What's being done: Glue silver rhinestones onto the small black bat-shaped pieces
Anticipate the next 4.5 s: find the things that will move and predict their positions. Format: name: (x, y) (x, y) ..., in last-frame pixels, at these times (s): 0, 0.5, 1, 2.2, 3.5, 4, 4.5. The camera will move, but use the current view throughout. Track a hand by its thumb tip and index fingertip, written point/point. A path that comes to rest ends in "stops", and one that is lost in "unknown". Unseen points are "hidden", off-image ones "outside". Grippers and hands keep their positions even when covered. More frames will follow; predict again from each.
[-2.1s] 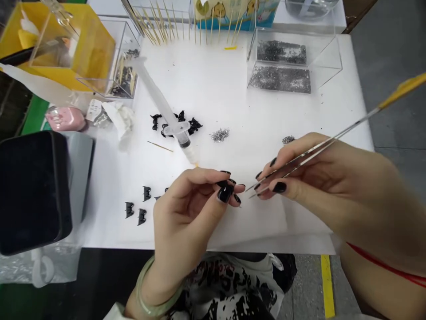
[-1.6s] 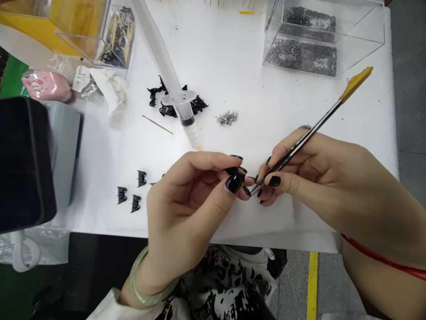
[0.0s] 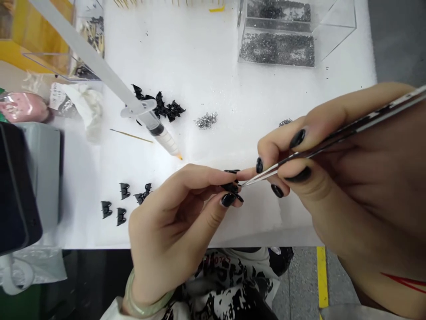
left hand: (227, 194)/(238, 177) (228, 194)/(236, 176) (229, 191)/(239, 176) (228, 189)/(237, 182) (229, 190)/(238, 183) (227, 192)/(225, 185) (227, 193)/(227, 187)

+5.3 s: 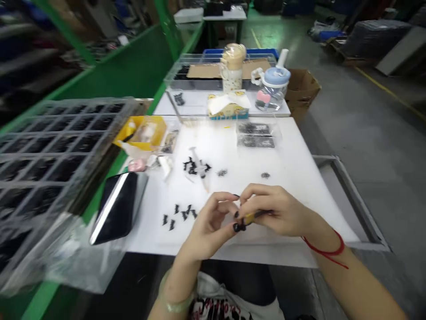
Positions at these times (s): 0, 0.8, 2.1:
metal tweezers with yellow end: (253, 216) hidden (303, 155)
small black bat-shaped piece: (238, 221) hidden (228, 224)
left hand: (241, 220)/(237, 201) (156, 233)/(164, 217) (223, 222)/(239, 220)

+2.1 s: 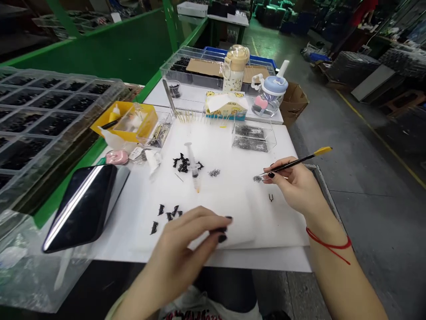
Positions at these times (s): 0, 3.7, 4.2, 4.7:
metal tweezers with yellow end: (296, 163) (272, 177) (272, 175) (280, 180)
small black bat-shaped piece: (220, 230) hidden hidden (240, 213)
right hand: (264, 170)/(272, 169) (253, 191)/(257, 189) (251, 187)/(258, 188) (258, 192)/(267, 188)

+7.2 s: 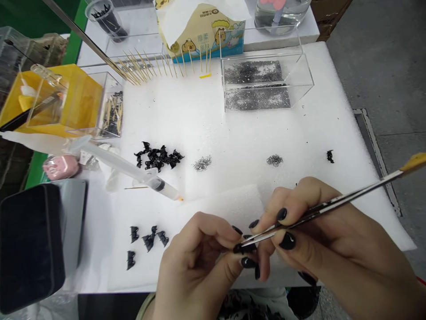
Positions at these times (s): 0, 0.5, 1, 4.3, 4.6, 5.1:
metal tweezers with yellow end: (333, 204) (325, 197) (327, 196) (307, 188) (311, 185) (308, 183)
right hand: (276, 233)/(292, 233) (272, 225)/(287, 225) (270, 219)/(288, 226) (254, 198)/(248, 203) stops

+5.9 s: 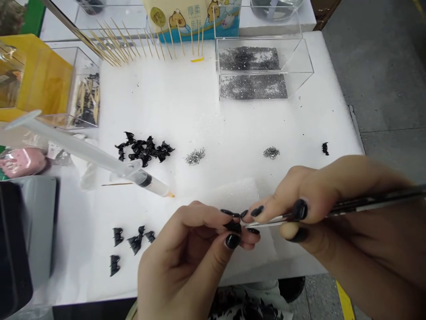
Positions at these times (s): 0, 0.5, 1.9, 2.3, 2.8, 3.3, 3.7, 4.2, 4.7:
metal tweezers with yellow end: (349, 205) (355, 219) (348, 196) (345, 175) (341, 172) (343, 169) (346, 157) (336, 157) (342, 160)
left hand: (231, 224)/(232, 224) (241, 228)/(235, 221) (230, 225)/(237, 230) (229, 228)/(234, 235) (229, 229)/(234, 237) (228, 228)/(235, 236) (235, 227)/(232, 230) (235, 227)/(229, 230) (234, 228)/(232, 234)
right hand: (272, 214)/(298, 222) (279, 214)/(312, 232) (272, 217)/(295, 226) (262, 209)/(284, 216) (264, 216)/(293, 223) (256, 213)/(286, 213) (257, 207)/(284, 200) (260, 208)/(280, 198) (264, 204)/(292, 190)

